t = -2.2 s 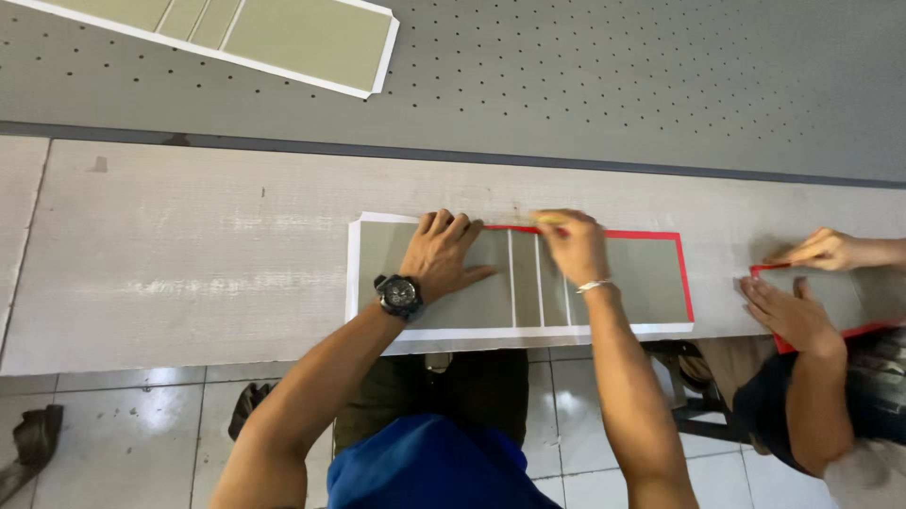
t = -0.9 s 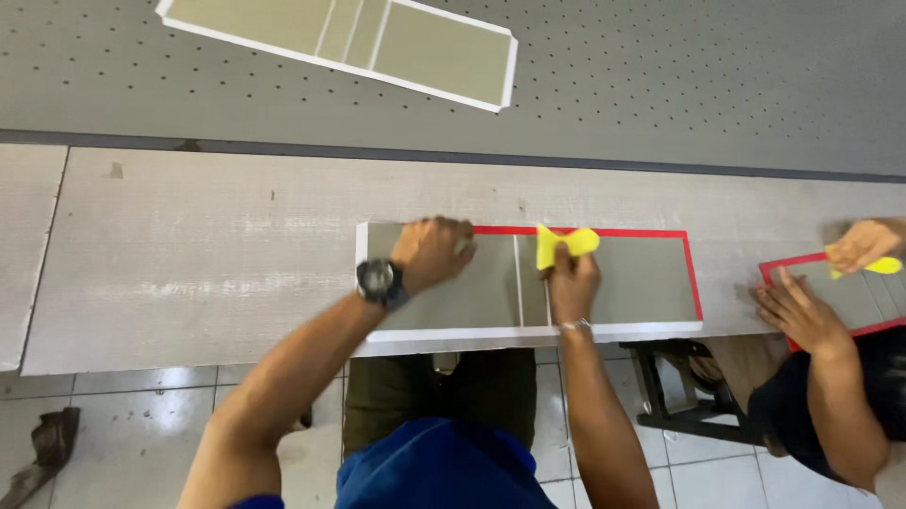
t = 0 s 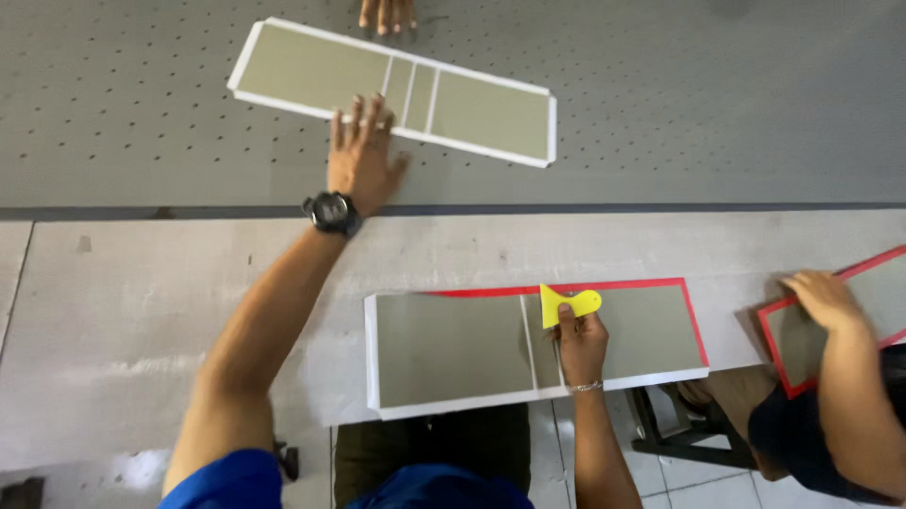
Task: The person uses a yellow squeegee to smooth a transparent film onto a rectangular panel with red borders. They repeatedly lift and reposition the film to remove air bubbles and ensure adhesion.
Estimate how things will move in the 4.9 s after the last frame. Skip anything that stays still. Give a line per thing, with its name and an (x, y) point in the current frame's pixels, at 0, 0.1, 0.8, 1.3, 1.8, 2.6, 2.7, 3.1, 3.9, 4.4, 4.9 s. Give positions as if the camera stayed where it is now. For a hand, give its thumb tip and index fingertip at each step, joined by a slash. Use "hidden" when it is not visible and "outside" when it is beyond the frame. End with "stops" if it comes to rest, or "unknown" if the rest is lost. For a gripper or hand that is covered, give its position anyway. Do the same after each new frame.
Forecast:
yellow plastic squeegee: (568, 304) (566, 303) (464, 298) (461, 312) (440, 320) (440, 292) (515, 275) (695, 282) (649, 358) (606, 340) (504, 367)
grey panel with red cover: (535, 345) (535, 345) (535, 347) (538, 345) (535, 344) (535, 344) (535, 344) (535, 346) (350, 298) (359, 332) (392, 341)
left hand: (408, 153)/(391, 111) (432, 217)/(423, 174) (437, 350)/(418, 301) (432, 364)/(412, 313) (424, 387)/(407, 344) (423, 387)/(411, 369) (425, 386)/(411, 369) (505, 348)/(484, 307) (287, 282)/(289, 301) (406, 396)/(422, 385) (455, 341)/(465, 315)
right hand: (562, 307)/(561, 313) (561, 306)/(560, 312) (465, 299)/(452, 295) (468, 315)/(446, 307) (448, 321)/(430, 318) (443, 301)/(443, 292) (519, 283)/(518, 279) (690, 280)/(698, 285) (645, 354)/(643, 369) (599, 341)/(608, 338) (508, 375)/(508, 364)

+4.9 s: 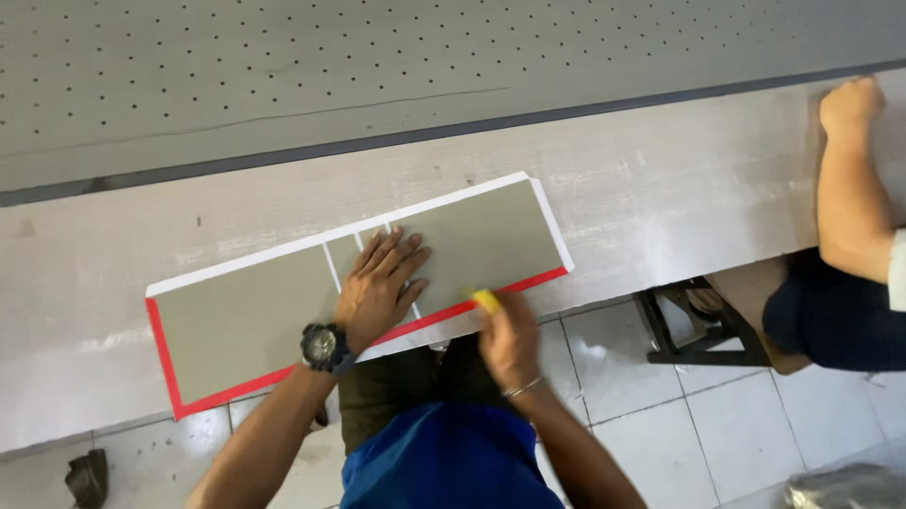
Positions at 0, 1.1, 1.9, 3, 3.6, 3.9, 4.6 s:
yellow plastic squeegee: (483, 300) (588, 289) (579, 259) (541, 298) (579, 254) (611, 241) (563, 230)
grey panel with red cover: (361, 290) (350, 319) (352, 324) (336, 232) (340, 242) (358, 263) (355, 265)
left hand: (426, 281)/(431, 252) (528, 243)/(563, 225) (525, 241)/(564, 220) (501, 187)/(517, 174) (475, 309)/(485, 248) (502, 286)/(485, 240) (495, 209)/(461, 177)
right hand: (488, 307)/(486, 297) (581, 289)/(591, 292) (565, 266)/(572, 273) (548, 294)/(536, 292) (572, 255)/(572, 248) (608, 246)/(610, 238) (559, 229)/(555, 230)

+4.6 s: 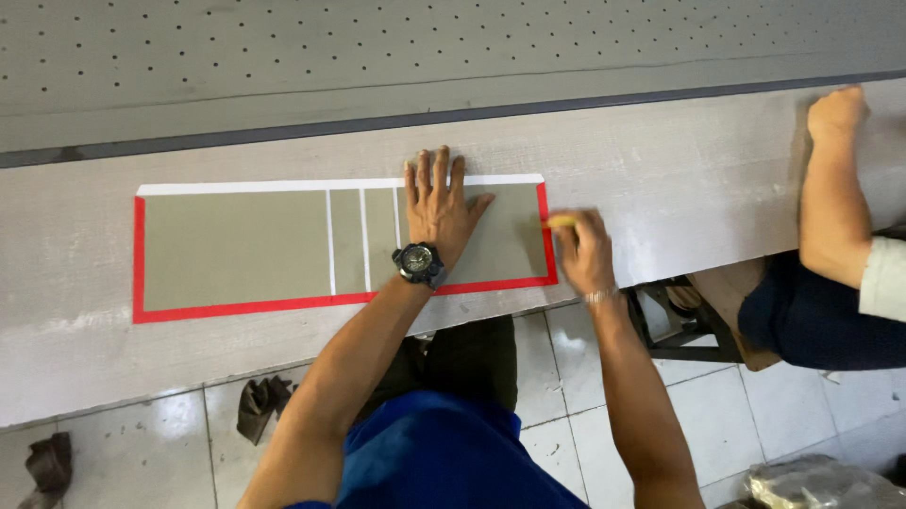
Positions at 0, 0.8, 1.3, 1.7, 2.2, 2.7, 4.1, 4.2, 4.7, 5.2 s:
yellow plastic squeegee: (559, 222) (563, 168) (566, 158) (529, 227) (545, 177) (526, 227) (424, 219) (431, 223) (555, 181) (503, 255)
grey panel with red cover: (345, 246) (347, 243) (346, 245) (348, 244) (348, 244) (342, 244) (416, 262) (415, 263) (469, 253) (502, 252)
left hand: (493, 197)/(459, 161) (492, 221)/(467, 182) (495, 222)/(471, 198) (491, 218)/(475, 204) (469, 243)/(461, 207) (407, 231)/(391, 176) (432, 264)/(425, 217) (429, 257)/(420, 219) (429, 258)/(403, 210) (460, 256)/(442, 211)
right hand: (556, 221)/(551, 221) (559, 171)/(566, 163) (561, 163)/(567, 156) (539, 232)/(531, 228) (547, 189)/(548, 181) (525, 232)/(527, 232) (433, 233)/(430, 225) (437, 233)/(432, 227) (551, 185)/(551, 178) (511, 259)/(494, 255)

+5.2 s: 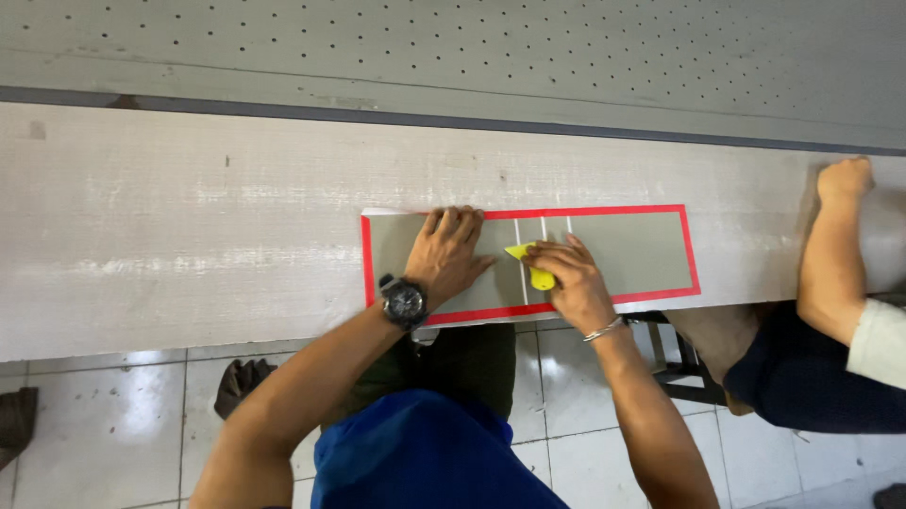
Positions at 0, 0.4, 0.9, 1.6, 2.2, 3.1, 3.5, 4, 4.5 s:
yellow plastic squeegee: (532, 264) (613, 203) (576, 235) (453, 267) (396, 220) (615, 206) (719, 262) (709, 269) (513, 277)
grey panel with red cover: (532, 262) (537, 262) (532, 264) (522, 264) (518, 266) (537, 264) (535, 266) (488, 244) (510, 245)
left hand: (490, 260)/(481, 213) (490, 278)/(479, 222) (440, 259)/(426, 199) (422, 262)/(403, 219) (407, 285)/(398, 247) (385, 288)/(384, 264) (385, 286)/(380, 257) (359, 266)/(338, 229) (357, 258)/(361, 249)
right hand: (539, 270)/(524, 263) (610, 208)/(611, 202) (573, 238)/(578, 237) (470, 266)/(445, 263) (400, 230)/(391, 231) (614, 213)/(627, 205) (711, 257)/(716, 264) (696, 266)/(703, 266) (513, 289)/(515, 293)

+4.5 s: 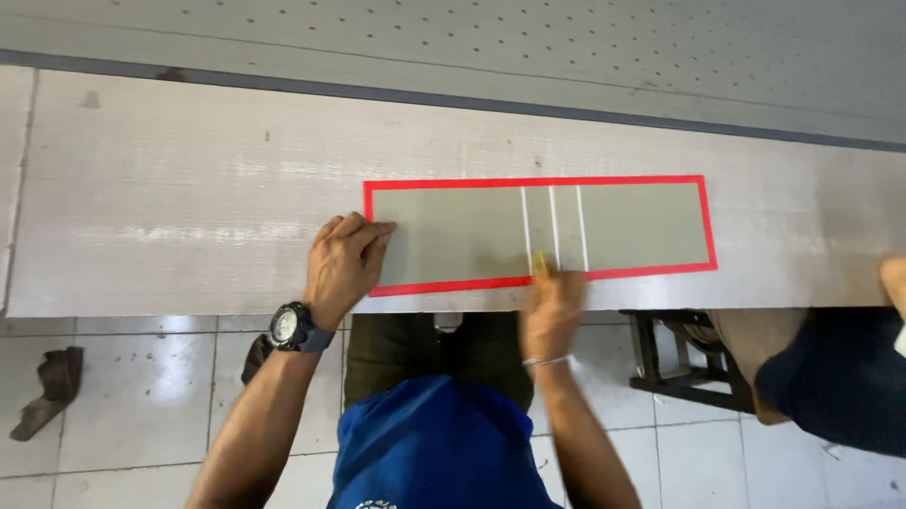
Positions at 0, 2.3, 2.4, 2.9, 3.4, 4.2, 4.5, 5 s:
yellow plastic squeegee: (541, 264) (644, 128) (542, 99) (462, 51) (511, 54) (510, 54) (538, 106) (643, 256)
grey panel with red cover: (541, 230) outside outside outside outside stops
grey panel with white flaps: hidden hidden hidden outside outside outside (257, 78) (345, 106)
left hand: (387, 238)/(391, 229) outside (430, 492)/(447, 444) (384, 239)/(375, 221) (243, 13)/outside (301, 60)/(257, 35) (377, 165)/(357, 149) (339, 134)/(321, 116)
right hand: (540, 277)/(542, 281) (629, 118)/(648, 108) (545, 83)/(553, 68) (456, 41)/(471, 40) (505, 53)/(513, 33) (504, 47)/(502, 31) (529, 98)/(523, 87) (640, 251)/(646, 244)

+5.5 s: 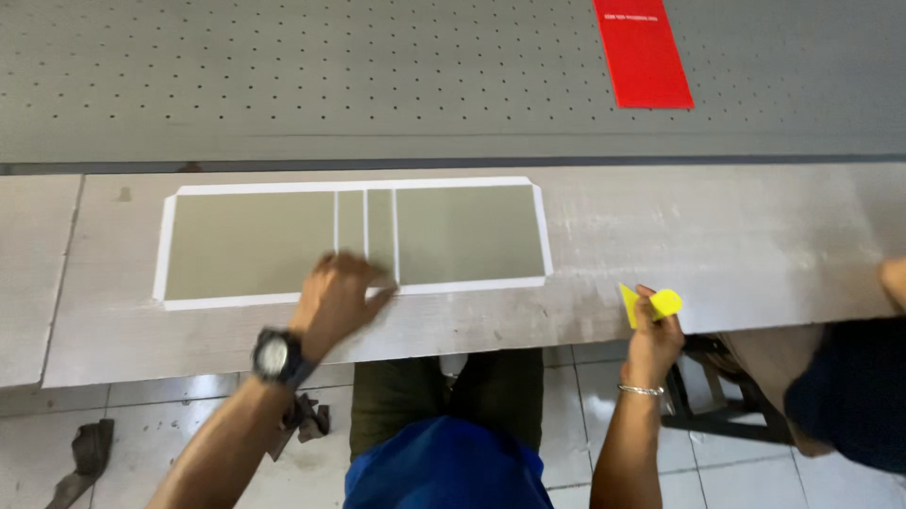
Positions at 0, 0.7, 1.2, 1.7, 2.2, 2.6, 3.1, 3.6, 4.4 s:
yellow plastic squeegee: (648, 304) (637, 340) (613, 257) (589, 234) (627, 284) (588, 224) (580, 257) (616, 239) (607, 345)
grey panel with white flaps: (357, 240) (381, 314) (386, 314) (392, 306) (401, 298) (403, 302) (396, 305) (403, 304) (391, 305)
left hand: (395, 292)/(386, 277) (461, 312)/(436, 292) (547, 339)/(561, 311) (560, 319)/(567, 288) (570, 284)/(572, 256) (564, 263)/(562, 256) (559, 243)/(587, 237) (553, 215)/(568, 210) (553, 231)/(574, 229)
right hand: (639, 300)/(644, 290) (629, 337)/(637, 331) (606, 253)/(622, 250) (574, 244)/(581, 234) (613, 287)/(623, 289) (581, 229)/(589, 238) (586, 271)/(589, 263) (607, 244)/(610, 232) (602, 348)/(597, 341)

